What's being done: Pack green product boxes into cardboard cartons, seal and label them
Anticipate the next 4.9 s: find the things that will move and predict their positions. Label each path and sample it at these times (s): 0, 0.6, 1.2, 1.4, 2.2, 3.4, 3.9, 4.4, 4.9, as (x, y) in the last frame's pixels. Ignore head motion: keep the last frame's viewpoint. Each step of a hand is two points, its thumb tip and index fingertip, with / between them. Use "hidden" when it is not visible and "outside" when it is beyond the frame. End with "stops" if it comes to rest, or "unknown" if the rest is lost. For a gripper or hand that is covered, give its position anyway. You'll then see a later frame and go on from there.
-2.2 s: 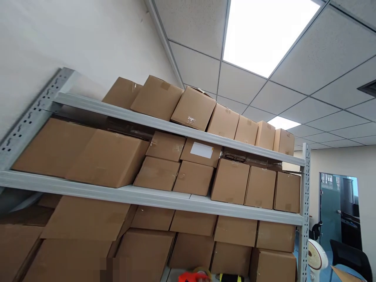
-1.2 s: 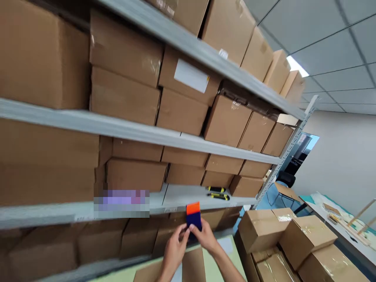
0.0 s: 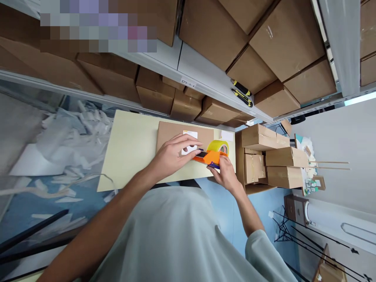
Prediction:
orange and blue tape dispenser: (213, 155) (234, 165) (222, 167) (222, 168) (223, 172) (219, 160) (220, 156) (222, 154) (214, 165)
flat cardboard carton with white label: (183, 139) (183, 139) (183, 139) (183, 139) (183, 139) (183, 139) (183, 139) (188, 140) (194, 143)
left hand: (199, 149)/(202, 146) (212, 165)/(212, 168) (199, 165)/(200, 166) (200, 166)/(200, 166) (198, 167)/(199, 167) (191, 156)/(192, 154) (199, 149)/(190, 144) unknown
right hand: (206, 169)/(209, 160) (223, 177)/(225, 173) (222, 172)/(223, 167) (223, 172)/(225, 168) (226, 175)/(229, 171) (219, 162)/(222, 158) (219, 158)/(221, 155) (219, 158)/(221, 156) (206, 174)/(209, 170)

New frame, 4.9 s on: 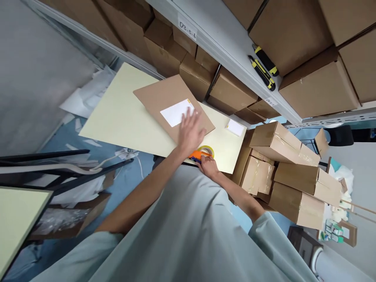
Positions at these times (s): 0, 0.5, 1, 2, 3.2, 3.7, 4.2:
orange and blue tape dispenser: (201, 154) (202, 156) (225, 154) (188, 156) (206, 141) (203, 149) (202, 153)
flat cardboard carton with white label: (173, 112) (176, 111) (176, 123) (158, 131) (146, 139) (147, 123) (163, 111)
left hand: (204, 130)/(200, 113) (213, 133)/(215, 128) (203, 152)/(206, 151) (200, 129)/(204, 119) (191, 136)/(192, 124) (197, 135)/(197, 123) (190, 143)/(197, 143)
right hand: (195, 163)/(201, 159) (200, 165)/(204, 162) (222, 162)/(225, 159) (190, 159)/(188, 160) (202, 148)/(207, 144) (195, 155)/(199, 153) (204, 158)/(207, 156)

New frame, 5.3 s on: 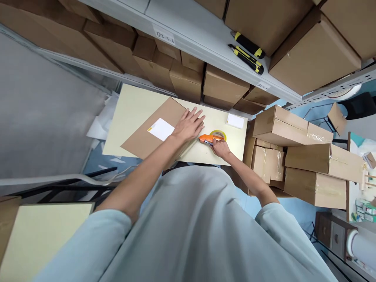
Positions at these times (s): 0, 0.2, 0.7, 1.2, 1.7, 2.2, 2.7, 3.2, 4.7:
orange and blue tape dispenser: (213, 139) (212, 140) (223, 126) (220, 74) (191, 14) (189, 14) hidden hidden hidden
flat cardboard carton with white label: (160, 132) (160, 132) (175, 140) (173, 143) (173, 143) (173, 143) (173, 140) (175, 136) (174, 140)
left hand: (201, 127)/(204, 119) (203, 124)/(205, 120) (202, 118)/(202, 114) (198, 85)/(200, 70) (185, 51)/(192, 29) (175, 72)/(178, 51) (166, 136)/(165, 125) (191, 142)/(193, 131) (199, 125)/(198, 115)
right hand: (211, 146)/(214, 142) (210, 146)/(214, 143) (216, 130)/(222, 130) (212, 80)/(223, 80) (190, 26)/(196, 24) (191, 20)/(200, 12) (219, 145)/(221, 140) (204, 164)/(204, 155) (207, 138)/(207, 137)

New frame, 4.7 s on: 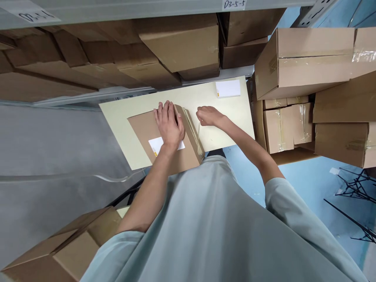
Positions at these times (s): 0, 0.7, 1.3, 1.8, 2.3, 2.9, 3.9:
flat cardboard carton with white label: (167, 141) (165, 140) (166, 141) (169, 141) (158, 116) (169, 122) (172, 122)
left hand: (180, 115)/(175, 102) (182, 114)/(175, 102) (180, 114)/(174, 102) (177, 110)/(176, 103) (92, 125)/(93, 111) (153, 144)/(149, 123) (162, 144)/(160, 125)
right hand: (203, 122)/(201, 122) (185, 124)/(186, 118) (195, 130)/(191, 128) (201, 149)/(201, 155) (187, 133)/(199, 121) (177, 133)/(182, 115) (168, 140)/(166, 123)

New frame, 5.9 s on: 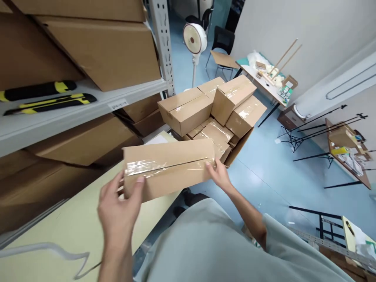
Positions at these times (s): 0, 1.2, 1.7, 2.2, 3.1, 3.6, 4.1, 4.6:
flat cardboard carton with white label: (169, 168) (225, 122) (224, 118) (213, 128) hidden hidden hidden hidden

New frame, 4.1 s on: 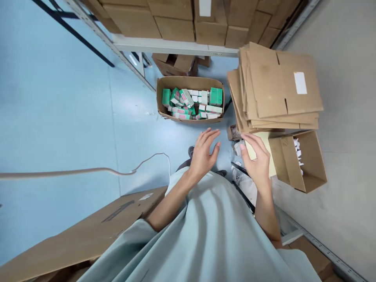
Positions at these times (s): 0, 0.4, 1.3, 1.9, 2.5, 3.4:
left hand: (219, 143)/(222, 133) (154, 101)/(158, 93) (174, 82)/(175, 80) (201, 94)/(199, 95) (202, 98)/(204, 99) (202, 104)/(203, 105)
right hand: (243, 145)/(237, 136) (177, 90)/(177, 88) (193, 86)/(192, 85) (204, 97)/(209, 85) (204, 94)/(207, 85) (205, 95)/(207, 91)

